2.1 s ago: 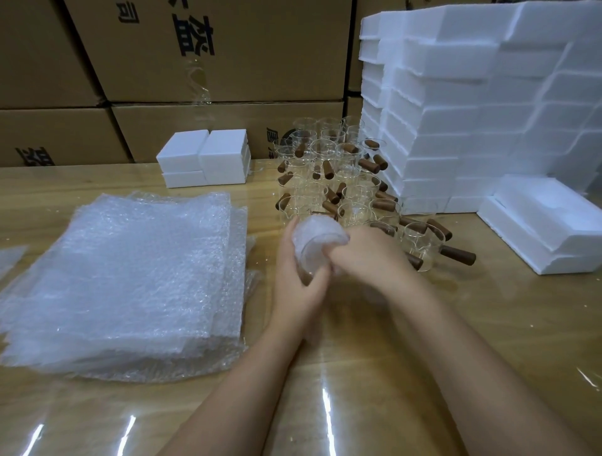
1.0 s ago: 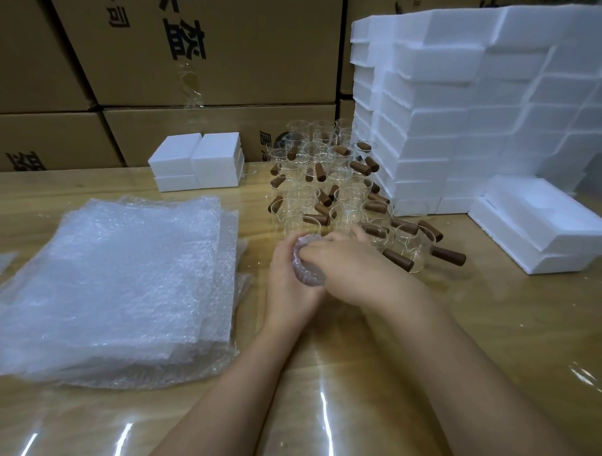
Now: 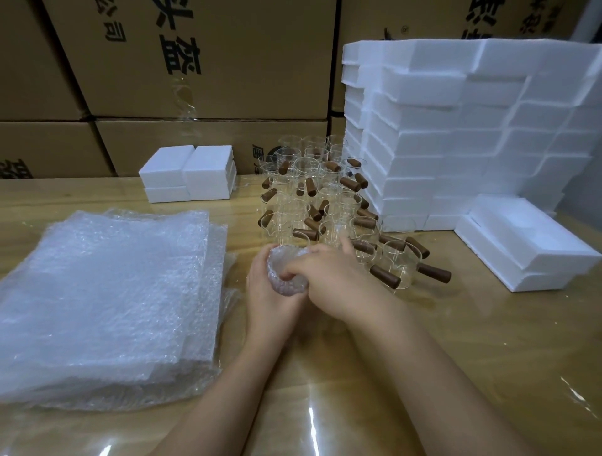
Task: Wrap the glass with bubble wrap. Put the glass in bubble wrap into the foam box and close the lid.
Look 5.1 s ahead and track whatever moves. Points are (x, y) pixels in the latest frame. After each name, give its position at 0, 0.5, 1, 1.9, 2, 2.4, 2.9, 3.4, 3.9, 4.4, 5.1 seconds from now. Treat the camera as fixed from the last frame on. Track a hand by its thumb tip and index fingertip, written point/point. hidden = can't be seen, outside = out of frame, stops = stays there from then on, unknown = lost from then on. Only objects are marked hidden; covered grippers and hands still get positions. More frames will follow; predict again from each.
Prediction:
bubble-wrapped glass with wooden handle: (286, 269) (289, 271) (294, 277) (300, 280) (304, 290) (301, 283) (298, 287) (289, 287) (273, 290) (298, 296) (297, 308)
white foam box base: (532, 231) (532, 231) (532, 231) (532, 231) (532, 231) (532, 231) (527, 229) (430, 206) (341, 311) (341, 320) (334, 327)
left hand: (316, 285)/(278, 243) (322, 283)/(282, 245) (320, 290)/(283, 250) (315, 277)/(303, 244) (306, 269)/(305, 253) (323, 296)/(290, 243) (316, 308)/(280, 255) (322, 317)/(264, 250) (301, 317)/(247, 270) (325, 321)/(277, 273) (317, 328)/(281, 276)
right hand: (313, 276)/(276, 271) (318, 267)/(276, 263) (297, 261)/(318, 282) (301, 256)/(310, 266) (313, 251)/(317, 258) (492, 211)/(496, 202) (519, 257)/(537, 252) (447, 262)/(450, 255) (385, 337)/(383, 327) (383, 343)/(382, 331) (381, 342)/(381, 331)

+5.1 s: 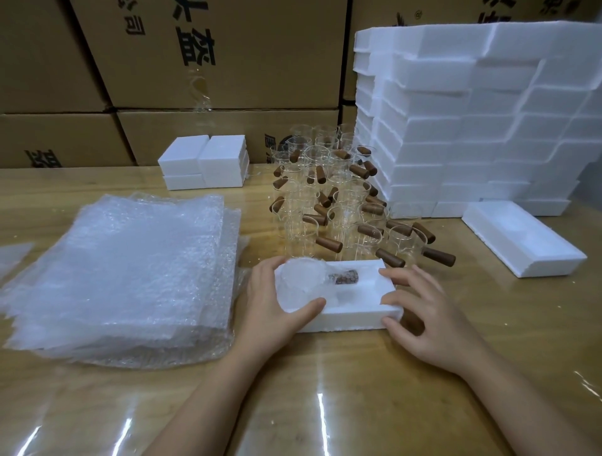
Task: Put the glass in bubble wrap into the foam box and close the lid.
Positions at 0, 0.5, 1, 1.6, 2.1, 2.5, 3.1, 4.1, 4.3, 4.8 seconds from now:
white foam box lid: (522, 237) (522, 237) (522, 237) (524, 235) (519, 230) (506, 195) (376, 236) (341, 269) stops
left hand: (323, 302)/(290, 255) (321, 300)/(296, 250) (311, 303)/(278, 269) (315, 301)/(286, 260) (322, 301)/(277, 252) (314, 297)/(294, 262) (274, 276)/(263, 236) (271, 275)/(272, 264) (271, 274)/(273, 254) (268, 274)/(275, 254)
right hand: (383, 319)/(384, 308) (385, 315)/(382, 307) (389, 303)/(386, 288) (515, 270)/(531, 245) (516, 276)/(524, 244) (505, 253)/(543, 221) (446, 253)/(429, 247) (397, 288)/(400, 253) (393, 291)/(394, 258) (399, 289)/(390, 258)

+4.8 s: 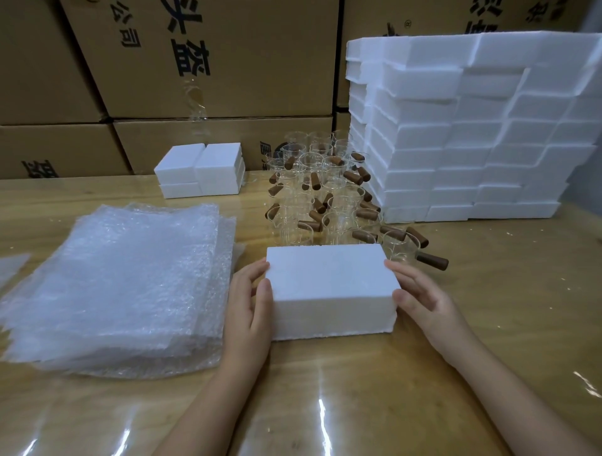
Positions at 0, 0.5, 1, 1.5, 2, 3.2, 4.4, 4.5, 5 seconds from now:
white foam box base: (333, 326) (333, 326) (332, 327) (335, 331) (340, 245) (319, 240) (182, 202) stops
white foam box lid: (331, 277) (331, 278) (330, 280) (339, 284) (353, 300) (311, 187) (173, 176) stops
left hand: (263, 282)/(270, 262) (265, 282)/(269, 265) (268, 276)/(270, 265) (292, 276)/(295, 278) (291, 321)/(294, 253) (257, 256)/(270, 193) (155, 216)/(176, 182) (157, 217)/(175, 183) (164, 223)/(176, 188)
right hand: (393, 295)/(384, 264) (390, 295)/(383, 264) (397, 288)/(384, 260) (392, 284)/(394, 273) (405, 312)/(386, 259) (413, 276)/(383, 274) (399, 300)/(378, 299) stops

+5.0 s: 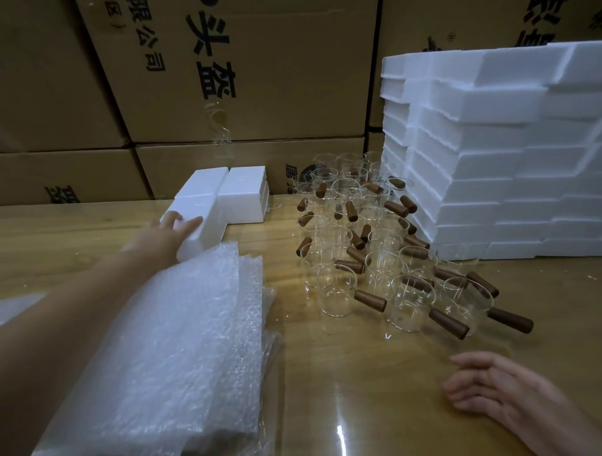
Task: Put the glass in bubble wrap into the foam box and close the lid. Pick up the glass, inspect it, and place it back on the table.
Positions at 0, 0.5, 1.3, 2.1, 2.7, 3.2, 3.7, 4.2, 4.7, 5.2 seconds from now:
white foam box base: (201, 238) (201, 239) (198, 240) (203, 238) (193, 258) stops
white foam box lid: (194, 214) (190, 217) (187, 218) (194, 215) (189, 244) stops
clear glass with wooden handle: (411, 303) (411, 303) (411, 303) (411, 303) (411, 303) (411, 303) (411, 303) (417, 307) (373, 329) (363, 319)
left hand: (184, 259)/(198, 220) (206, 248)/(174, 217) (203, 254)/(174, 223) (209, 251)/(183, 220) (214, 176)/(221, 188) (366, 360)/(374, 406) (351, 342)/(354, 376) (347, 341)/(354, 362) (358, 356)/(345, 325) (356, 352)/(340, 324)
right hand: (481, 376)/(444, 371) (478, 371)/(446, 366) (481, 372)/(446, 365) (479, 373)/(445, 369) (479, 368)/(445, 357) (458, 385)/(440, 385) (459, 335)/(468, 327) (462, 315)/(460, 311) (431, 325)/(412, 321) (375, 356)/(368, 318)

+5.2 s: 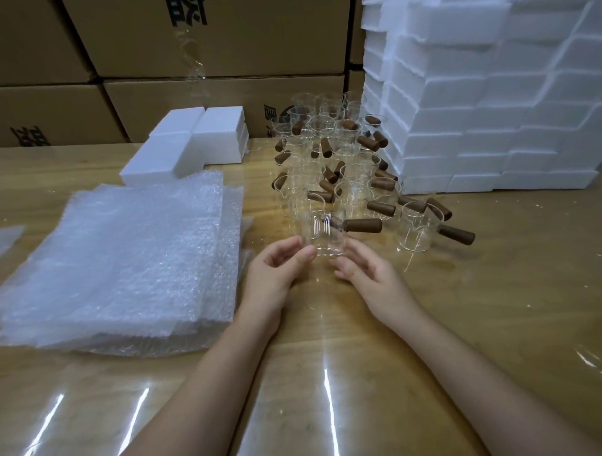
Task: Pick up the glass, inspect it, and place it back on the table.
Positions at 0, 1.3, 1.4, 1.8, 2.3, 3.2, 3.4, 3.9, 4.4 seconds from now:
clear glass with wooden handle: (325, 232) (310, 234) (309, 233) (318, 221) (321, 225) (309, 227) (310, 224) (305, 219) (298, 235)
left hand: (315, 253)/(306, 240) (317, 254)/(298, 231) (316, 247)/(303, 232) (301, 240)/(303, 232) (301, 241)/(303, 231) (298, 241)/(295, 226) (295, 239)/(299, 230) (286, 233)/(302, 222) (305, 247)/(303, 223)
right hand: (335, 262)/(332, 236) (342, 262)/(328, 245) (343, 262)/(332, 241) (343, 261)/(337, 237) (357, 244)/(344, 237) (343, 262)/(335, 246) (344, 260)/(337, 236) (337, 271)/(329, 234) (339, 275)/(321, 259)

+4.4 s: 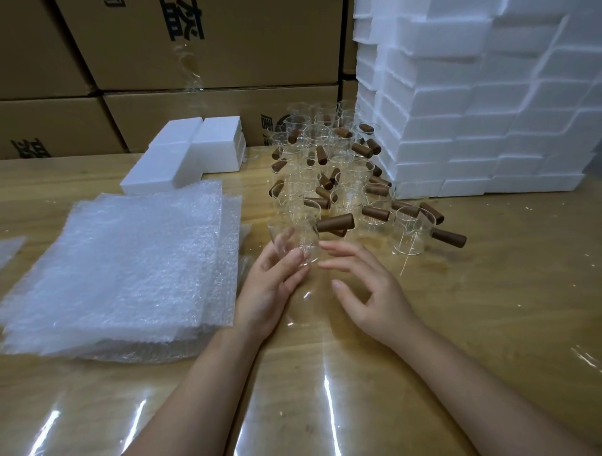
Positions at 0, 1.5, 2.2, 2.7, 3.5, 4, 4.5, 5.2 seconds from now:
clear glass with wooden handle: (295, 241) (312, 240) (322, 245) (327, 251) (317, 240) (315, 241) (329, 253) (301, 238)
left hand: (302, 253)/(300, 229) (323, 273)/(297, 225) (320, 269)/(301, 227) (318, 279)/(313, 230) (326, 272)/(296, 225) (318, 270)/(293, 225) (322, 278)/(317, 231) (311, 255)/(299, 242)
right hand: (335, 279)/(319, 264) (350, 260)/(332, 229) (332, 275)/(306, 250) (319, 272)/(310, 235) (335, 255)/(330, 219) (326, 263)/(312, 249) (324, 265)/(314, 251) (319, 275)/(322, 226)

